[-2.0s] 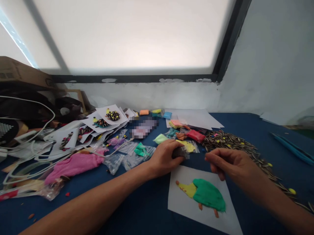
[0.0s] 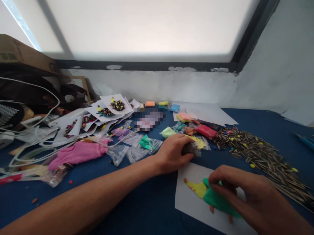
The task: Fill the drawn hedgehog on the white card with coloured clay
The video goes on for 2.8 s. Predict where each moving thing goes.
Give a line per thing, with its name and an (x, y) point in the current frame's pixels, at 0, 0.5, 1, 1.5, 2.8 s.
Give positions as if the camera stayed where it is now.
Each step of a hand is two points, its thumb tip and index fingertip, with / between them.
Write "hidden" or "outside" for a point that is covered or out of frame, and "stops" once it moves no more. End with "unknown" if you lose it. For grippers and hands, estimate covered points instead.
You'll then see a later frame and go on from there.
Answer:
right hand: (211, 184)/(209, 190) (210, 185)/(206, 194) (214, 183)/(204, 188) (212, 185)/(203, 188) (218, 204)/(198, 187)

